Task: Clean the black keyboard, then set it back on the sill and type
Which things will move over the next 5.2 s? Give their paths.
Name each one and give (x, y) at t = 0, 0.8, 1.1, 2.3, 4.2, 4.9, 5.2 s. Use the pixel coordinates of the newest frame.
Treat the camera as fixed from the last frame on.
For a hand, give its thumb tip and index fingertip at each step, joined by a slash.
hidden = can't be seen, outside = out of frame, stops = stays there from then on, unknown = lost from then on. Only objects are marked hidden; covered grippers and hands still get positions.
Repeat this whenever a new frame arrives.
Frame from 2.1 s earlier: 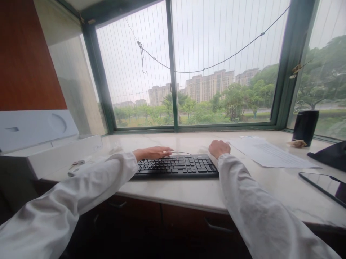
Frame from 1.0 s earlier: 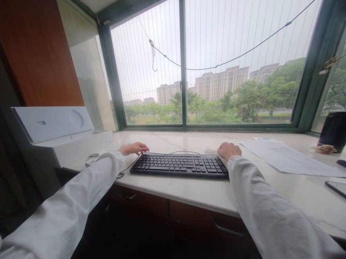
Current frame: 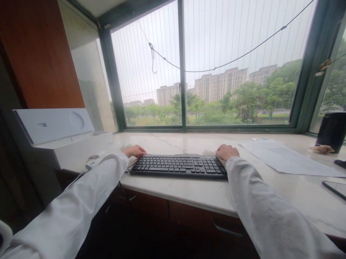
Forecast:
black wired keyboard: (179, 165) (179, 165) (178, 168) (176, 163) (181, 147) stops
right hand: (218, 152)/(218, 153) (213, 146)/(212, 147) (204, 152)/(205, 154) (214, 152)/(216, 153) (202, 151)/(208, 144) (210, 144)/(216, 148) (205, 149)/(208, 145)

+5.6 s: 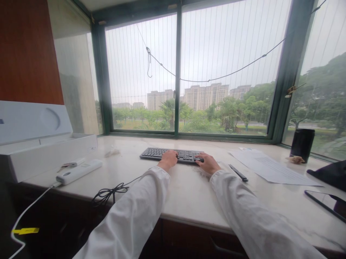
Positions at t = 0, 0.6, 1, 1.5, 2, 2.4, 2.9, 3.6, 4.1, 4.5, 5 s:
black wired keyboard: (175, 155) (175, 155) (175, 155) (175, 155) (175, 155) (176, 156) (180, 150) (192, 198) (189, 188) stops
left hand: (175, 158)/(178, 156) (178, 159)/(182, 158) (180, 156)/(178, 157) (182, 158)/(178, 155) (164, 152)/(163, 150) (151, 149)/(146, 152) (147, 139)/(141, 145) (145, 189)/(136, 178) (151, 202)/(158, 189) (157, 205)/(164, 194) (156, 206)/(161, 191)
right hand: (197, 161)/(195, 156) (191, 165)/(188, 158) (196, 160)/(197, 156) (193, 161)/(196, 157) (195, 159)/(196, 158) (202, 156)/(206, 154) (213, 148)/(217, 150) (248, 193)/(254, 191) (215, 200)/(212, 184) (182, 205)/(178, 190) (180, 205)/(175, 191)

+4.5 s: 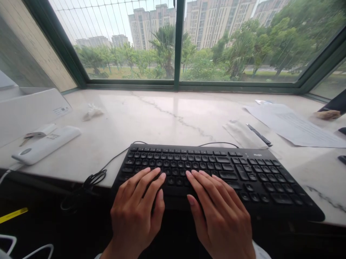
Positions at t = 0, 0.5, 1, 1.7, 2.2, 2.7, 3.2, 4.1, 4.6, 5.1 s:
left hand: (159, 190)/(167, 176) (158, 189)/(162, 173) (158, 189)/(164, 172) (164, 187)/(172, 169) (160, 200)/(167, 179) (146, 210)/(150, 192) (144, 207)/(149, 188) (146, 210)/(154, 185) (161, 199)/(165, 175) (171, 201)/(173, 176)
right hand: (194, 193)/(187, 174) (191, 193)/(183, 174) (187, 191)/(183, 172) (178, 182)/(175, 164) (184, 196)/(180, 173) (225, 205)/(222, 180) (281, 202)/(273, 176) (264, 190)/(255, 170) (244, 181)/(239, 160) (235, 192)/(225, 176)

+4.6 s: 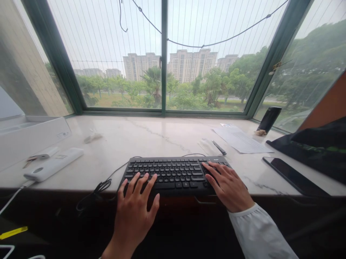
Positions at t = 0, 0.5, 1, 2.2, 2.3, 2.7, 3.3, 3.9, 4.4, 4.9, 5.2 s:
black wired keyboard: (180, 174) (180, 174) (180, 174) (180, 174) (180, 174) (180, 174) (180, 174) (180, 174) (181, 175) (179, 171) (167, 147)
left hand: (154, 195)/(157, 177) (161, 193)/(162, 176) (162, 206)/(168, 187) (149, 177)/(146, 166) (148, 176)/(145, 167) (147, 188)/(142, 170) (141, 190)/(139, 177) (122, 179)/(117, 177) (133, 172)/(124, 177) (130, 166)/(118, 172) (123, 141)/(114, 149)
right hand: (207, 176)/(204, 163) (200, 181)/(195, 173) (190, 200)/(183, 188) (216, 174)/(217, 160) (226, 173)/(224, 165) (235, 188)/(231, 174) (236, 183)/(234, 176) (233, 178)/(234, 177) (226, 174)/(231, 174) (224, 168)/(229, 167) (204, 145)/(210, 148)

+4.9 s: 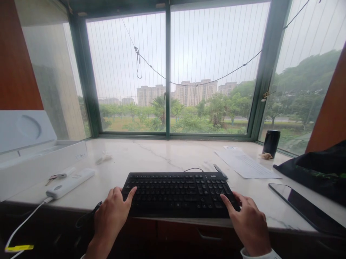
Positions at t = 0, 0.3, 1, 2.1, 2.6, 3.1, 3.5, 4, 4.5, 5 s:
black wired keyboard: (178, 194) (168, 169) (162, 164) (158, 165) stops
black smartphone: (304, 208) (304, 208) (304, 208) (302, 205) (311, 221) (325, 247) outside outside outside outside
left hand: (133, 186)/(123, 192) (130, 162)/(121, 170) (133, 161)/(129, 162) (154, 187)/(154, 191) (154, 191)/(153, 197) stops
right hand: (223, 193)/(231, 192) (203, 168)/(210, 171) (188, 164)/(194, 167) (308, 212)/(331, 217) unknown

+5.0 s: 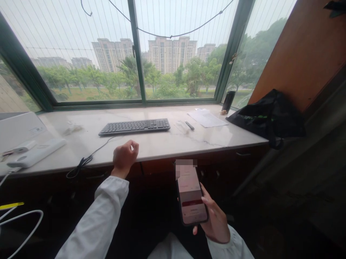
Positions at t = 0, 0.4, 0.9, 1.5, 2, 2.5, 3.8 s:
black smartphone: (191, 194) (177, 230) (174, 232) (169, 232) (169, 230) (171, 233) (173, 226)
right hand: (203, 196)/(196, 180) (191, 212)/(177, 207) (178, 210)/(172, 206) (177, 215)/(170, 209) (180, 211)/(170, 209) (183, 209)/(171, 210) (186, 209)/(168, 206)

